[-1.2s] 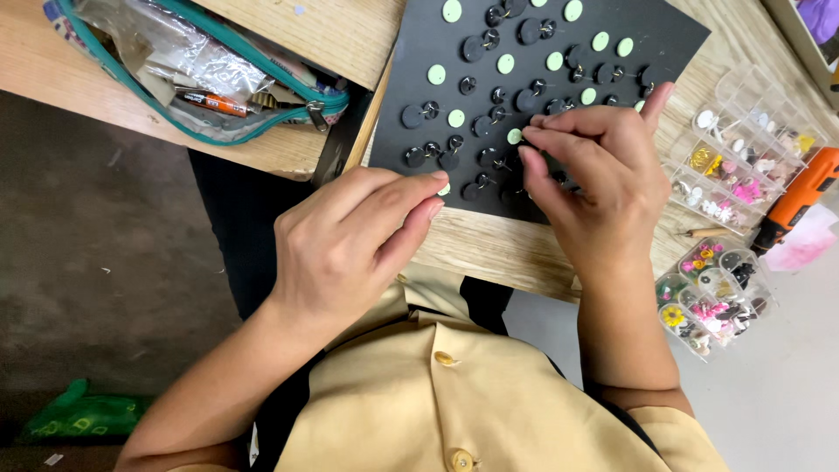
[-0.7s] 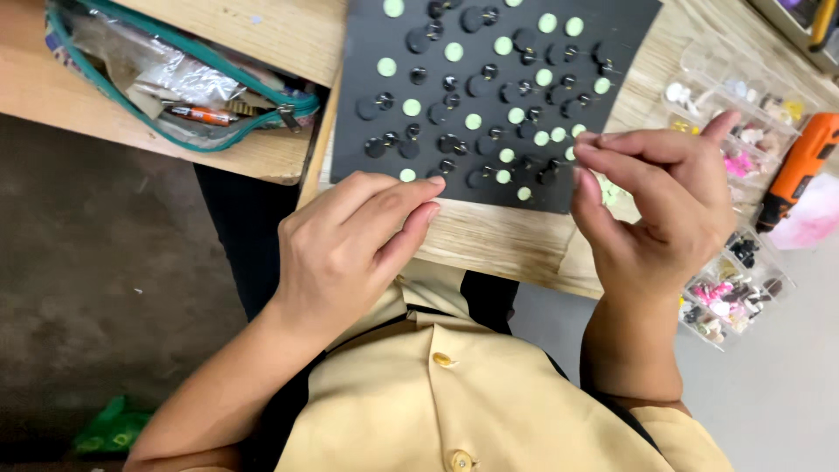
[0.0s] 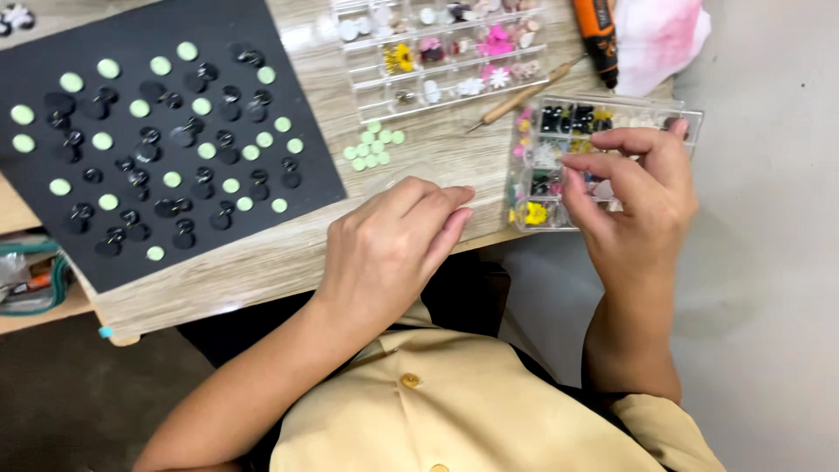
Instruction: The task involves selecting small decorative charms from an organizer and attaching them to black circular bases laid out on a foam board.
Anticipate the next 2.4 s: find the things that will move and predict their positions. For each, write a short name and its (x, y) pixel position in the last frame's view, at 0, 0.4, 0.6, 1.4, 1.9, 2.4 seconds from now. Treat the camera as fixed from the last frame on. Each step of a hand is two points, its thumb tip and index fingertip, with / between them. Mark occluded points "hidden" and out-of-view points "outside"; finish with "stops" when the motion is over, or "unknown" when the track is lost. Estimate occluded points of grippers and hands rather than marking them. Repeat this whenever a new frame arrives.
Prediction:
tiny clear charm: hidden hidden (555, 146) (561, 146) (395, 205) (381, 191)
left hand: (463, 207)/(466, 194) (523, 196)/(528, 179) (520, 194)/(524, 177) (421, 214)/(422, 204) (355, 255)/(355, 243) (358, 268)/(359, 247)
right hand: (576, 161)/(571, 162) (567, 154)/(569, 146) (556, 151)/(564, 147) (568, 148)/(574, 145) (405, 202)/(404, 200) (390, 191)/(393, 187)

